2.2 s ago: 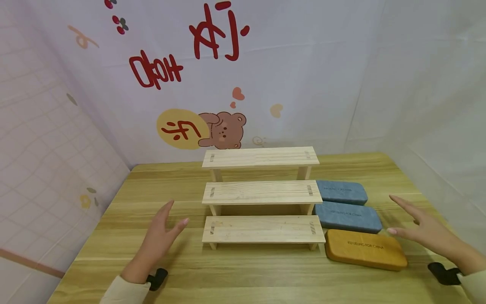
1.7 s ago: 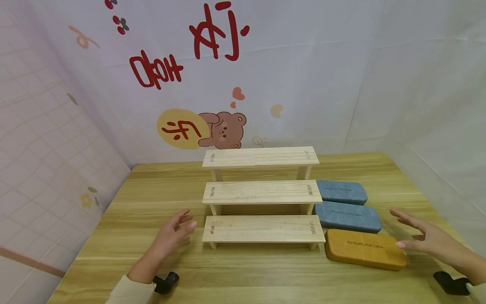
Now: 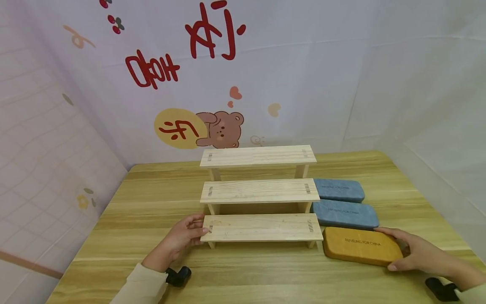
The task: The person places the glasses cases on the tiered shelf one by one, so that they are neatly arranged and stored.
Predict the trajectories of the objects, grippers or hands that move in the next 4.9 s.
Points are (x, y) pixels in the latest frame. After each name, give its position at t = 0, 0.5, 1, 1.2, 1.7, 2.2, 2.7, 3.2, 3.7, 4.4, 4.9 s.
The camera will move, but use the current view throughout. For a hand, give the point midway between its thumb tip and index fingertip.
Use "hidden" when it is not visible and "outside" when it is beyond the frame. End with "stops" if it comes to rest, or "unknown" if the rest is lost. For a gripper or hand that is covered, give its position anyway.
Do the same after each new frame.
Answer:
yellow glasses case: (363, 246) (364, 245) (371, 239) (372, 231) (367, 204) (341, 181) (312, 166) (287, 155) (272, 150) (266, 149) (265, 149)
right hand: (382, 246) (385, 246) (394, 238) (397, 231) (392, 206) (364, 182) (332, 166) (306, 154) (291, 148) (283, 147) (283, 146)

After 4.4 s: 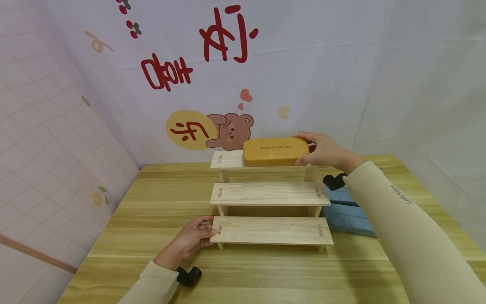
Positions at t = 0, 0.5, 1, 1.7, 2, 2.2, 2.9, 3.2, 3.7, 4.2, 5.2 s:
right hand: (294, 149) (293, 148) (294, 148) (311, 144) (329, 149) (342, 156) (371, 183) (375, 192) (382, 205) (379, 213) (374, 220)

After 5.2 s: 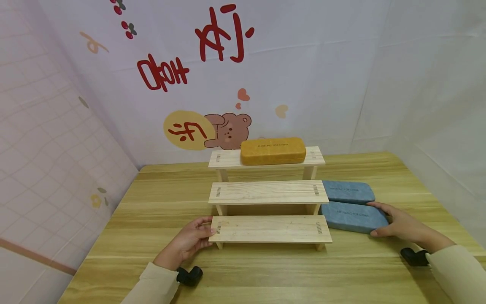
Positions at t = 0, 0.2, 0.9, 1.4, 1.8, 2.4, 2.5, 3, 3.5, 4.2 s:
blue glasses case: (355, 217) (354, 217) (358, 213) (373, 201) (376, 191) (351, 183) (345, 183) (315, 183) (294, 183) (276, 188)
right hand: (372, 219) (373, 219) (376, 214) (394, 204) (400, 195) (374, 187) (367, 186) (335, 184) (312, 184) (293, 187)

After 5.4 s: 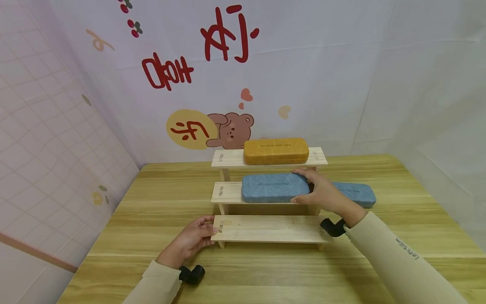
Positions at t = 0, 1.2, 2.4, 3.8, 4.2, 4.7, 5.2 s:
right hand: (292, 185) (310, 185) (364, 181) (362, 191) (361, 193) (361, 194) (364, 192)

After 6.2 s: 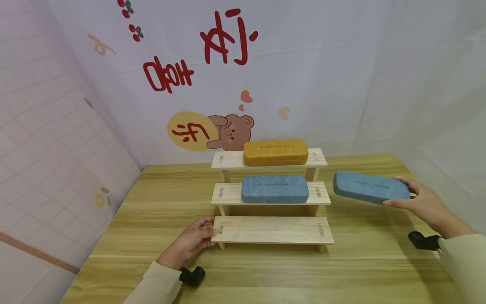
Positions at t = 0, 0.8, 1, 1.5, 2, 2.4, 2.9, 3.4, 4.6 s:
blue glasses case: (371, 188) (374, 191) (369, 196) (352, 210) (338, 220) (323, 224) (302, 227) (285, 226) (276, 226)
right hand: (392, 187) (396, 192) (390, 197) (375, 210) (360, 220) (343, 224) (321, 227) (302, 226) (292, 225)

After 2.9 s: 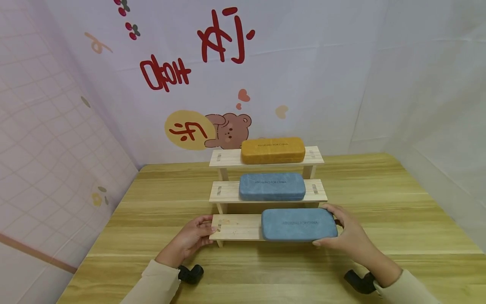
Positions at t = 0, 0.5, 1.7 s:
blue glasses case: (299, 225) (283, 223) (274, 224)
right hand: (317, 224) (299, 224) (289, 223)

